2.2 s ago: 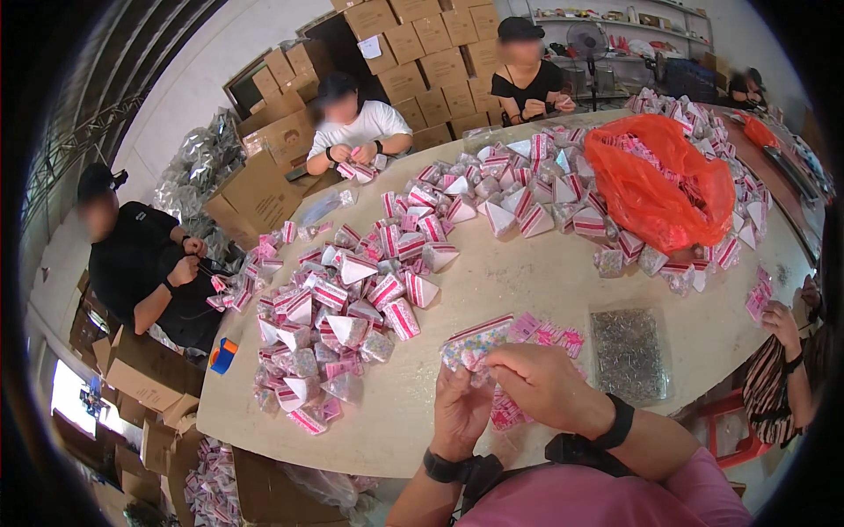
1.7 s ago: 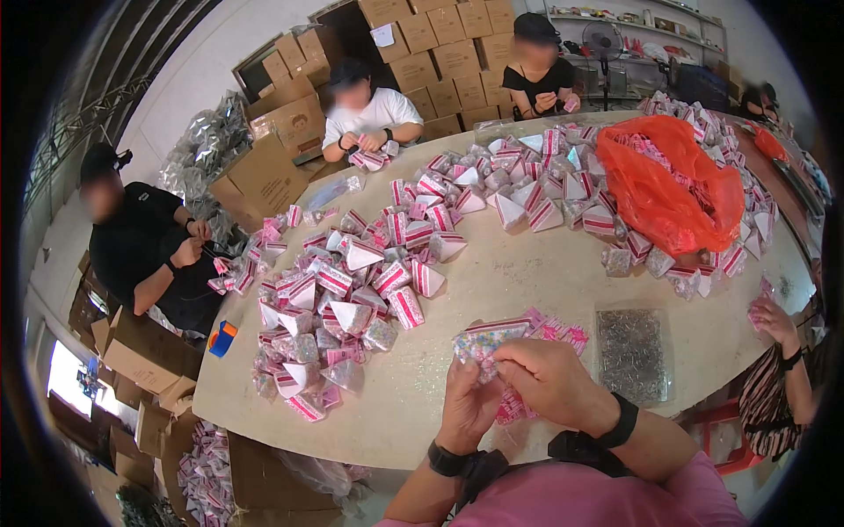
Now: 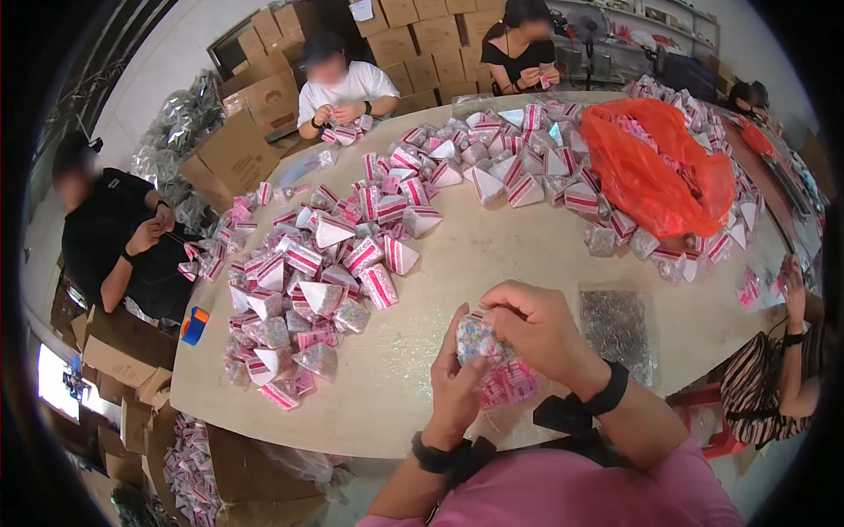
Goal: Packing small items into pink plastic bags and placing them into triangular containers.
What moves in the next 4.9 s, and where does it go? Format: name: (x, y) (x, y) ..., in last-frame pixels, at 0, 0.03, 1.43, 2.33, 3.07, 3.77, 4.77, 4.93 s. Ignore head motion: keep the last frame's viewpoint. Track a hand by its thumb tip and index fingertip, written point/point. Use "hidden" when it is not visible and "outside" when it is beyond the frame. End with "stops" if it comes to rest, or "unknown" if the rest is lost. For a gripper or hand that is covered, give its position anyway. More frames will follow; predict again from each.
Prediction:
glittery pink-striped cake slice ornament: (479, 340) (479, 340) (455, 345) (465, 347) (471, 352) (479, 356) (470, 351) (470, 351)
left hand: (481, 353)/(470, 312) (481, 353)/(469, 312) (440, 353)/(440, 324) (451, 355)/(441, 323) (460, 358)/(458, 328) (462, 359)/(463, 331) (460, 358)/(445, 330) (463, 359)/(446, 330)
right hand: (492, 315)/(487, 311) (491, 316)/(487, 313) (487, 349)/(480, 341) (502, 347)/(502, 345) (501, 357)/(501, 353) (510, 351)/(509, 349) (504, 366)/(504, 363) (504, 367)/(504, 364)

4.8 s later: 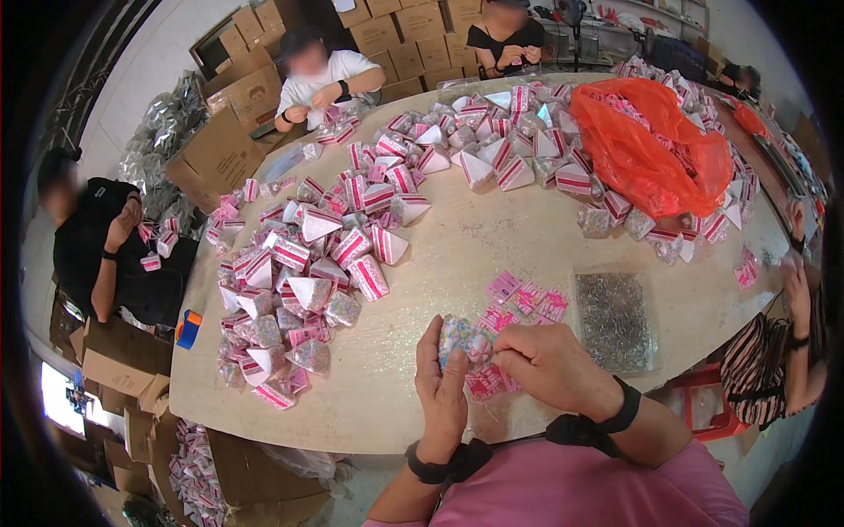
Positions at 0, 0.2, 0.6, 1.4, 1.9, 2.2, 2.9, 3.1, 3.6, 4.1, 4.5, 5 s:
glittery pink-striped cake slice ornament: (464, 341) (465, 341) (463, 342) (465, 340) (461, 340) (470, 341) (274, 275) stops
pink paper tag: hidden hidden hidden hidden hidden (488, 366) (488, 366) (488, 366) (488, 366) (494, 349) (492, 330) (485, 347)
left hand: (454, 349)/(438, 320) (457, 350)/(439, 320) (462, 353)/(441, 324) (466, 351)/(441, 323) (472, 348)/(433, 319) (472, 355)/(439, 321) (328, 326)/(324, 309) (460, 390)/(453, 364) (492, 375)/(491, 349) (494, 360)/(485, 335) (479, 349)/(471, 325) (462, 342)/(484, 333)
right hand: (500, 357)/(500, 354) (500, 358)/(500, 354) (500, 355)/(493, 353) (504, 348)/(497, 346) (496, 347)/(492, 339) (484, 353)/(480, 320) (609, 323)/(605, 316) (621, 343)/(621, 335) (624, 327)/(626, 323) (626, 319)/(626, 321) (620, 324)/(618, 326) (618, 313)/(618, 308)

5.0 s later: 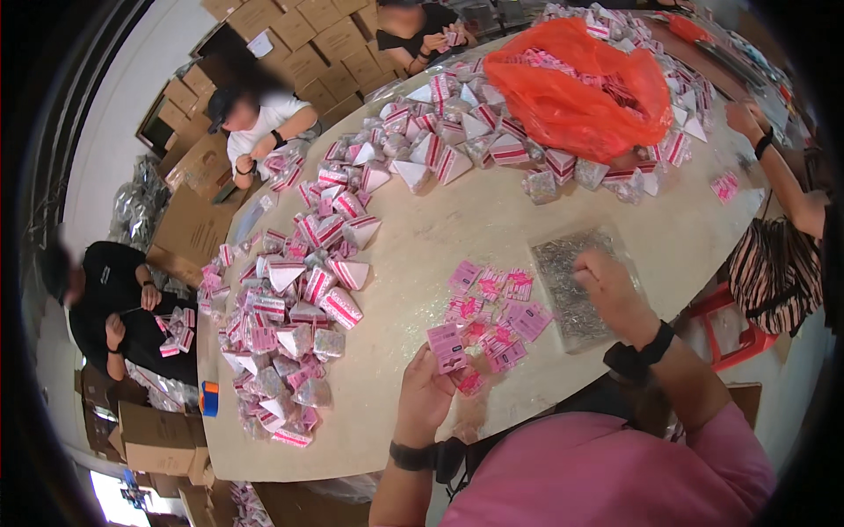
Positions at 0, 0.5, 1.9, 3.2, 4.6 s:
glittery pink-striped cake slice ornament: (541, 187) (541, 187) (541, 187) (541, 187) (485, 194)
pink paper tag: (447, 348) (471, 346) (468, 367) (482, 384) hidden
left hand: (425, 348)/(448, 333) (473, 364)/(463, 331) (479, 370)/(478, 323) (464, 364)/(466, 375) (492, 208)/(478, 186)
right hand: (579, 277)/(579, 271) (507, 327)/(507, 323) (484, 358)/(479, 363) (486, 377)/(486, 371) (586, 308)/(575, 312)

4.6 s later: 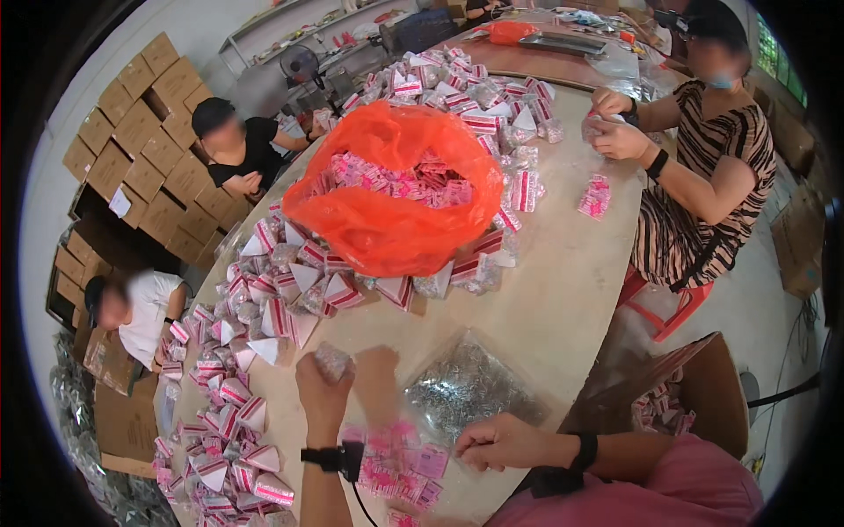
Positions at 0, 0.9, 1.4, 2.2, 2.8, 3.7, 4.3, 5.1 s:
glittery pink-striped cake slice ornament: (332, 362) outside outside outside outside outside hidden hidden
left hand: (346, 371)/(322, 357) outside/(333, 517) outside/(332, 518) outside/(327, 517) outside/(324, 521) outside (388, 524)/(374, 513) (399, 514)/(388, 507)
right hand: (466, 455)/(459, 457) outside outside outside outside/(374, 521) (475, 414)/(474, 409) (485, 398)/(487, 395) (471, 416)/(471, 415)

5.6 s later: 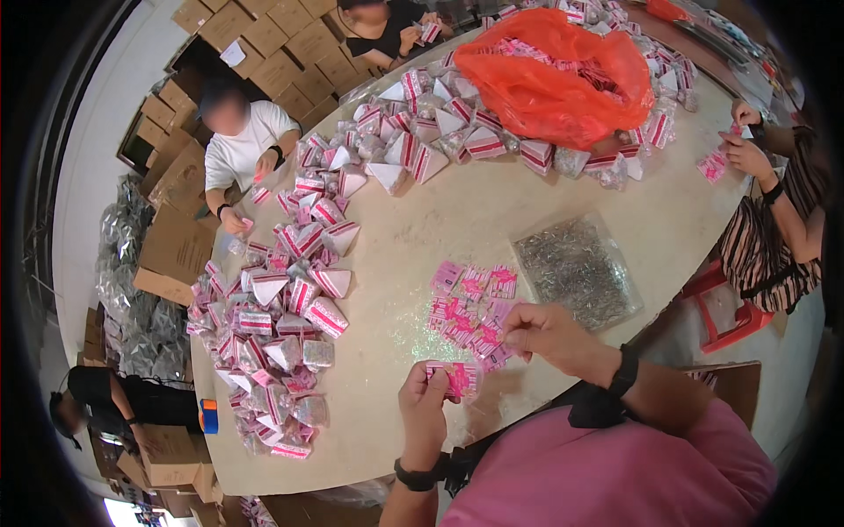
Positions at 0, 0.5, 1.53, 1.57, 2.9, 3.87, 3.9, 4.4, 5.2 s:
glittery pink-striped cake slice ornament: (388, 178) (388, 178) (388, 178) (388, 178) (388, 178) (388, 183) (390, 181) (376, 207) (375, 387)
pink paper tag: (455, 381) (464, 373) (504, 382) (505, 384) hidden (514, 305) (512, 306) (501, 309) hidden
left hand: (439, 369)/(448, 369) (454, 366)/(460, 365) (468, 373)/(467, 364) (470, 375)/(467, 359) (460, 380)/(464, 385) (383, 172)/(365, 191) (385, 168)/(366, 189) (362, 211)/(372, 207) (335, 389)/(370, 346)
right hand: (508, 339)/(507, 339) (497, 352)/(496, 349) (483, 362)/(481, 370) (483, 365)/(481, 373) (479, 392)/(483, 385) (527, 298)/(519, 300) (527, 299)/(521, 301) (510, 318)/(501, 317) (406, 392)/(396, 390)

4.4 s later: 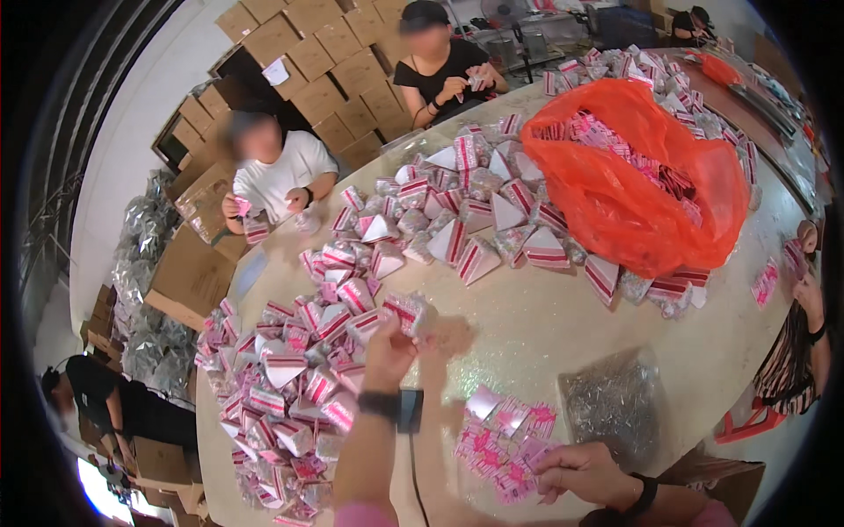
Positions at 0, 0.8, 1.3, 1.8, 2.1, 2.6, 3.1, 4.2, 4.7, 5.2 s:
glittery pink-striped cake slice ornament: (410, 315) outside outside outside outside outside outside (261, 463) hidden hidden
left hand: (393, 317)/(405, 311) (353, 526)/(393, 492) outside/(371, 516) outside outside outside outside (281, 433)/(259, 424) (454, 483)/(446, 469) (471, 479)/(465, 467)
right hand: (542, 478)/(533, 473) outside outside outside outside outside outside (590, 438)/(589, 437) (636, 389)/(633, 382) (642, 386)/(637, 379)

